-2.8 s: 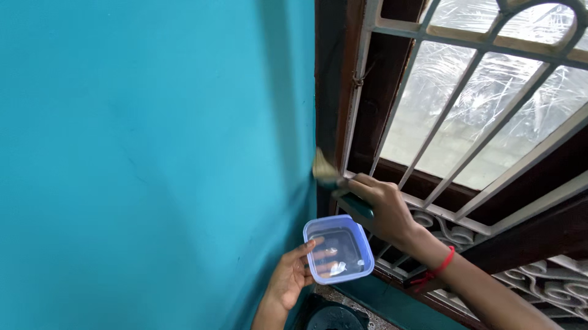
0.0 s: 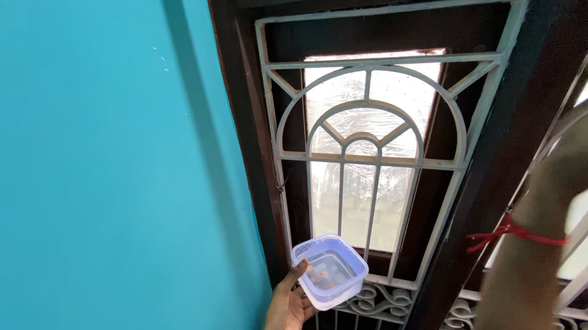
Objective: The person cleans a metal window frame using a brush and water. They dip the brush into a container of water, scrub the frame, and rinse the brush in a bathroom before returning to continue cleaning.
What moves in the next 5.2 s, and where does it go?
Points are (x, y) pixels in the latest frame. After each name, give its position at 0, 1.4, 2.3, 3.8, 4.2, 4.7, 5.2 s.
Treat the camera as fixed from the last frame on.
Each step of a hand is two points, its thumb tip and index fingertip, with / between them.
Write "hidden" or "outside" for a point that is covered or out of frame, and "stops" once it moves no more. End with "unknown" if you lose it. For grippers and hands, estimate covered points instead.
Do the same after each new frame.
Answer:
green-handled paintbrush: hidden outside (543, 139) outside (461, 37) (270, 61) (430, 10)
clear square plastic container: (329, 271) (394, 234) (420, 206) (411, 212) (404, 221) (372, 226) (377, 232)
left hand: (302, 263)/(307, 272) (357, 215)/(364, 231) (377, 192)/(384, 202) (364, 194)/(374, 210) (359, 203)/(369, 217) (330, 211)/(348, 225) (336, 216)/(354, 230)

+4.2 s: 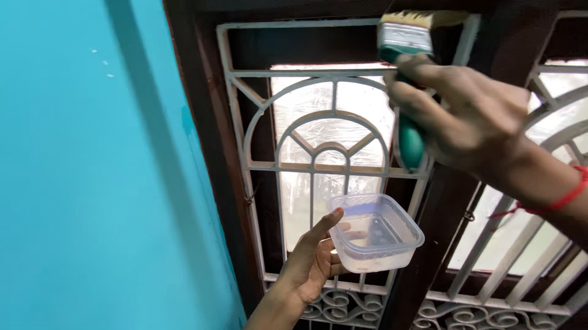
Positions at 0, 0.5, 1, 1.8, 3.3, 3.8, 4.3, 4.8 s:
green-handled paintbrush: (407, 69) (242, 86) (380, 46) (428, 48) (470, 157) (502, 143) (464, 121) (456, 107)
clear square plastic container: (375, 232) (346, 239) (351, 245) (378, 245) (387, 257) (393, 260) stops
left hand: (332, 217)/(343, 230) (305, 227)/(323, 240) (311, 231)/(329, 245) (342, 230)/(350, 245) (350, 240)/(362, 255) (355, 242)/(369, 258) (354, 243)/(368, 257) (353, 244)/(363, 258)
right hand: (392, 97)/(393, 84) (235, 101)/(229, 96) (389, 76)/(400, 48) (484, 128)/(503, 100) (459, 168)/(474, 160) (485, 192)/(472, 164) (462, 151)/(454, 132) (447, 121)/(451, 108)

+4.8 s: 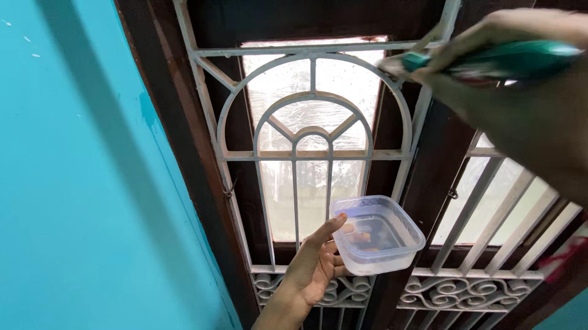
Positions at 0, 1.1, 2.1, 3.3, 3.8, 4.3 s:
green-handled paintbrush: (446, 62) (493, 95) (486, 93) (487, 170) (436, 151) (417, 234)
clear square plastic container: (377, 235) (382, 239) (385, 240) (381, 251) (371, 258) (346, 280)
left hand: (337, 222)/(348, 233) (343, 222)/(355, 238) (345, 225)/(356, 237) (343, 237)/(355, 250) (336, 245)/(344, 256) (317, 270)/(326, 276)
right hand: (435, 81)/(440, 65) (482, 136)/(481, 118) (503, 121)/(510, 108) (493, 205)/(469, 184) (438, 183)/(440, 169) (420, 265)/(407, 250)

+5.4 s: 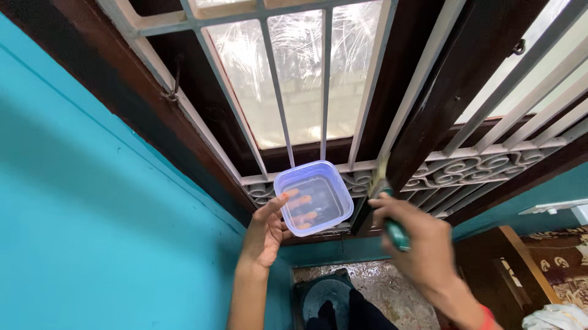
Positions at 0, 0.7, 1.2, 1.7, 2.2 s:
green-handled paintbrush: (386, 204) (398, 223) (411, 179) (358, 186) (329, 179)
clear square plastic container: (313, 198) (348, 206) (344, 206) (333, 208) (321, 211)
left hand: (283, 197)/(298, 193) (316, 207)/(331, 204) (314, 206)/(327, 206) (302, 209)/(316, 204) (292, 212)/(310, 207)
right hand: (385, 227)/(379, 214) (398, 231)/(399, 221) (400, 184)/(406, 180) (357, 189)/(360, 182) (329, 192)/(329, 182)

